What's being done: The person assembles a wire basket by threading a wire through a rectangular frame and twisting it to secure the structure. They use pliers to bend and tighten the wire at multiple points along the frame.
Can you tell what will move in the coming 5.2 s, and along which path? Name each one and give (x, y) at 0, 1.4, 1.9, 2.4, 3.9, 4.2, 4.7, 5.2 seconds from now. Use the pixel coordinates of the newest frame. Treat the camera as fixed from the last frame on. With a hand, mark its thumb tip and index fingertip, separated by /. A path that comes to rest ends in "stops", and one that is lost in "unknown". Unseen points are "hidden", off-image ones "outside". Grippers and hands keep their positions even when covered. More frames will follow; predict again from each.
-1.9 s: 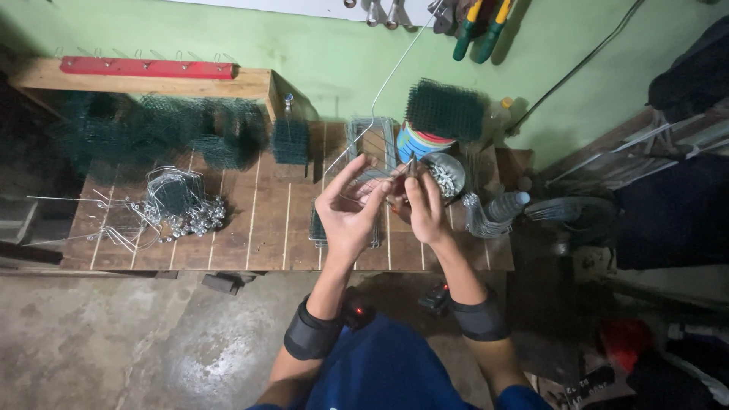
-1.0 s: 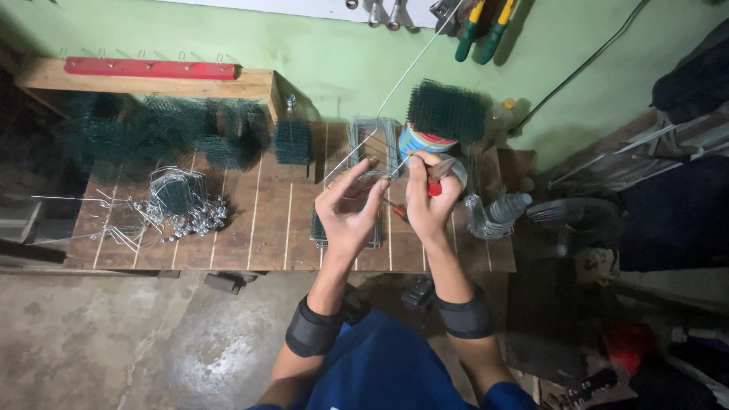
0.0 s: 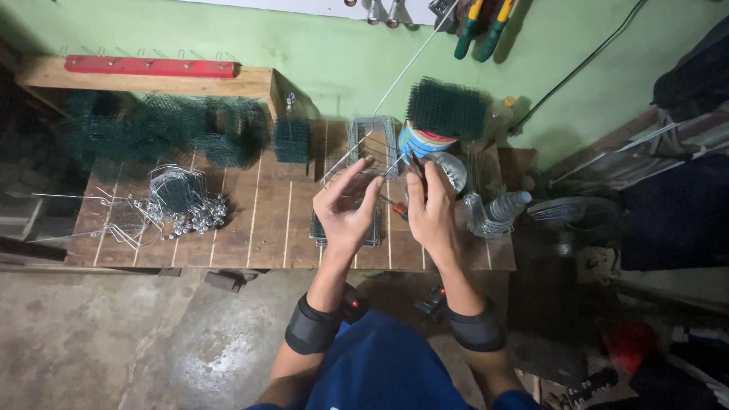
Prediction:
red-handled needle-nose pliers: (416, 170) (411, 172) (419, 170) (413, 171) (384, 109) (366, 80) (350, 70) (355, 52)
bent wire frame with mesh grid: (367, 159) (367, 159) (366, 160) (367, 157) (319, 99) (307, 93) (302, 106) (306, 95)
left hand: (378, 182)/(365, 158) (379, 184)/(363, 157) (380, 185)/(364, 161) (380, 186)/(361, 156) (305, 136)/(268, 93) (288, 113)/(275, 77) (291, 122)/(293, 99) (288, 119)/(276, 95)
right hand: (413, 174)/(415, 172) (413, 178)/(397, 177) (417, 172)/(417, 166) (409, 174)/(394, 184) (364, 104)/(362, 104) (341, 87)/(341, 94) (329, 82)/(327, 82) (325, 62)/(329, 60)

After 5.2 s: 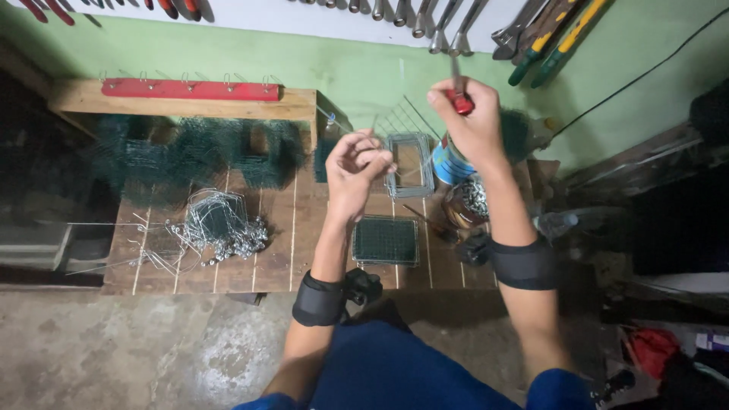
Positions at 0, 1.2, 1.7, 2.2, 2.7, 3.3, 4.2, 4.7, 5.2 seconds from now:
red-handled needle-nose pliers: (460, 93) (470, 181) (468, 189) (476, 188) (469, 188) (446, 205) (435, 200) (436, 194) (476, 139)
bent wire frame with mesh grid: (404, 132) (435, 147) (433, 149) (435, 152) (427, 152) (410, 147) (399, 144) (395, 139) (406, 145)
left hand: (384, 155)/(371, 131) (417, 176)/(401, 172) (412, 177)/(400, 173) (413, 180)/(401, 179) (408, 180)/(396, 180) (394, 177)/(382, 180) (384, 174)/(369, 185) (381, 172)/(366, 178) (392, 178)/(371, 181)
right hand: (428, 103)/(430, 100) (443, 183)/(447, 176) (439, 188)/(444, 176) (441, 192)/(449, 174) (435, 190)/(442, 171) (420, 190)/(434, 175) (426, 180)/(421, 174) (426, 174)/(416, 171) (445, 134)/(445, 131)

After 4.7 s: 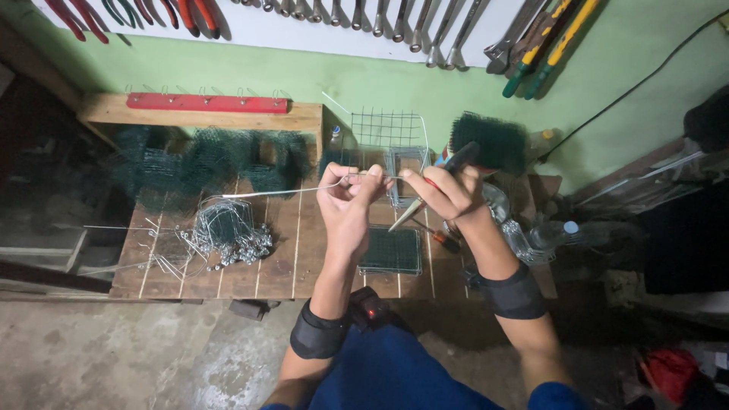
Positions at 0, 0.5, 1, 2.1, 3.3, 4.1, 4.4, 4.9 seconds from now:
red-handled needle-nose pliers: (427, 194) (464, 139) (445, 171) (442, 208) (504, 213) (533, 206) (528, 202) (526, 185)
bent wire frame with mesh grid: (387, 139) (398, 145) (398, 139) (421, 146) (473, 151) (482, 170) (482, 179) (483, 168)
left hand: (373, 170)/(359, 176) (384, 177)/(364, 179) (369, 166)/(363, 156) (414, 180)/(394, 146) (468, 188)/(459, 169) (486, 200)/(480, 189) (490, 204)/(482, 199) (493, 192)/(479, 184)
right hand: (418, 174)/(408, 170) (435, 134)/(435, 132) (428, 147)/(432, 150) (429, 191)/(434, 182) (475, 193)/(489, 188) (500, 201)/(533, 192) (501, 201)/(525, 192) (511, 193)/(516, 186)

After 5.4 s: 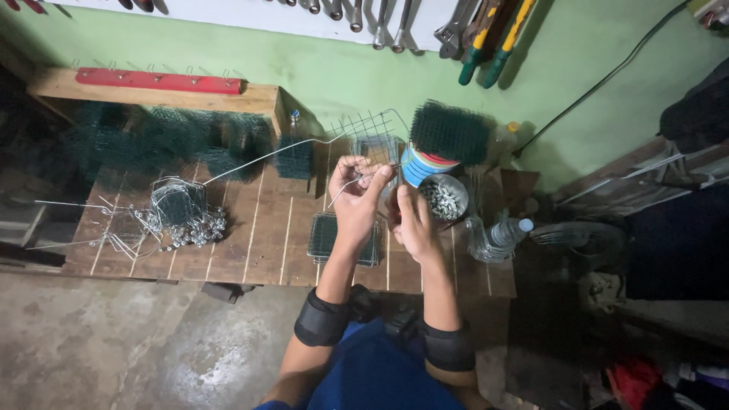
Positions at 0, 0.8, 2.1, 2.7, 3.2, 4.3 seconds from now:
red-handled needle-nose pliers: (402, 188) (401, 190) (408, 198) (397, 195) (392, 193) (456, 182)
bent wire frame with mesh grid: (370, 142) (367, 153) (364, 156) (362, 158) (358, 161) (391, 156)
left hand: (384, 171)/(369, 162) (387, 176)/(370, 173) (382, 187)/(368, 177) (376, 185)/(357, 185) (375, 182)/(356, 191) (384, 186)/(381, 177)
right hand: (407, 188)/(393, 198) (407, 188)/(393, 202) (399, 198)/(400, 192) (392, 197)/(389, 192) (389, 198)/(384, 196) (437, 181)/(436, 189)

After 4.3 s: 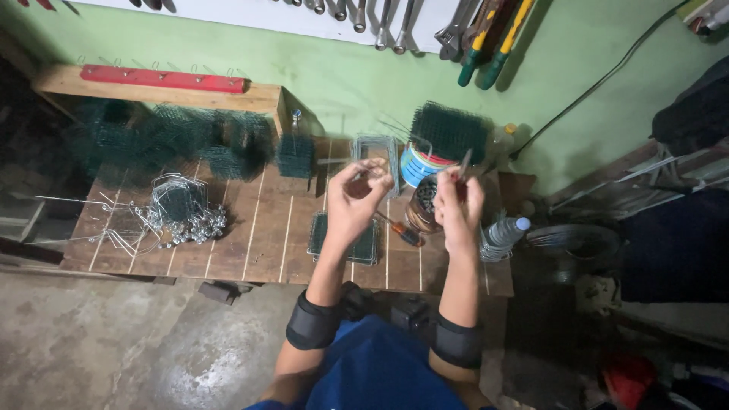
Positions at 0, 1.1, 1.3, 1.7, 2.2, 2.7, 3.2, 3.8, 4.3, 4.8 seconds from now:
red-handled needle-nose pliers: (460, 178) (438, 185) (433, 185) (432, 182) (421, 185) (422, 187) (434, 203) (443, 204) (437, 188) (403, 181)
bent wire frame with mesh grid: (396, 150) (379, 147) (375, 148) (372, 144) (363, 139) (363, 140) (371, 144) (377, 150) (372, 150) (361, 145)
left hand: (389, 179)/(386, 171) (407, 183)/(404, 158) (400, 179)/(397, 160) (401, 184)/(392, 153) (391, 174)/(378, 147) (390, 171)/(381, 147) (400, 178)/(390, 152) (410, 184)/(404, 159) (401, 179)/(402, 164) (392, 173)/(387, 153)
right hand: (441, 176)/(440, 184) (427, 170)/(425, 168) (422, 172)/(418, 168) (419, 173)/(415, 172) (407, 175)/(405, 175) (407, 178)/(400, 172) (412, 183)/(416, 178) (420, 186)/(422, 185) (422, 180)/(424, 183) (410, 187)/(391, 183)

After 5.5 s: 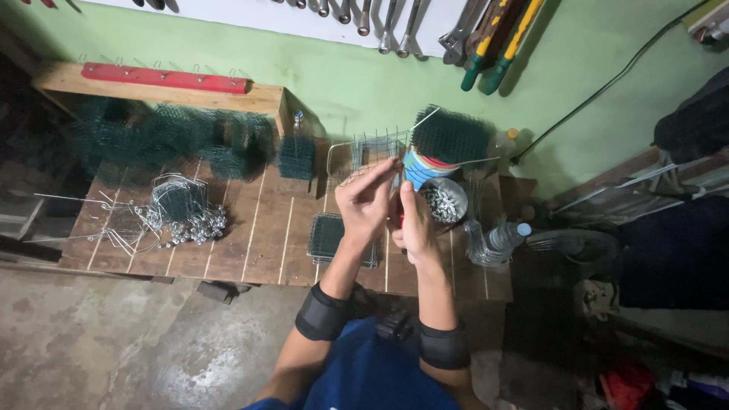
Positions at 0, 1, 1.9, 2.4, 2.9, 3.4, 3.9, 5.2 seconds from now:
red-handled needle-nose pliers: (403, 188) (424, 190) (435, 169) (439, 172) (417, 182) (411, 182) (412, 185) (425, 198)
bent wire frame with mesh grid: (368, 154) (376, 148) (379, 146) (380, 142) (371, 143) (367, 144) (372, 151) (360, 138)
left hand: (388, 176)/(390, 159) (398, 189)/(395, 160) (405, 187)/(402, 158) (405, 184)/(401, 152) (400, 177)/(390, 149) (398, 174)/(387, 149) (401, 178)/(399, 154) (395, 173)/(382, 144)
right hand: (412, 183)/(397, 211) (409, 197)/(427, 181) (417, 186)/(433, 171) (414, 186)/(435, 163) (416, 188)/(415, 188) (414, 183)/(408, 187) (416, 190)/(412, 213) (405, 193)/(400, 173)

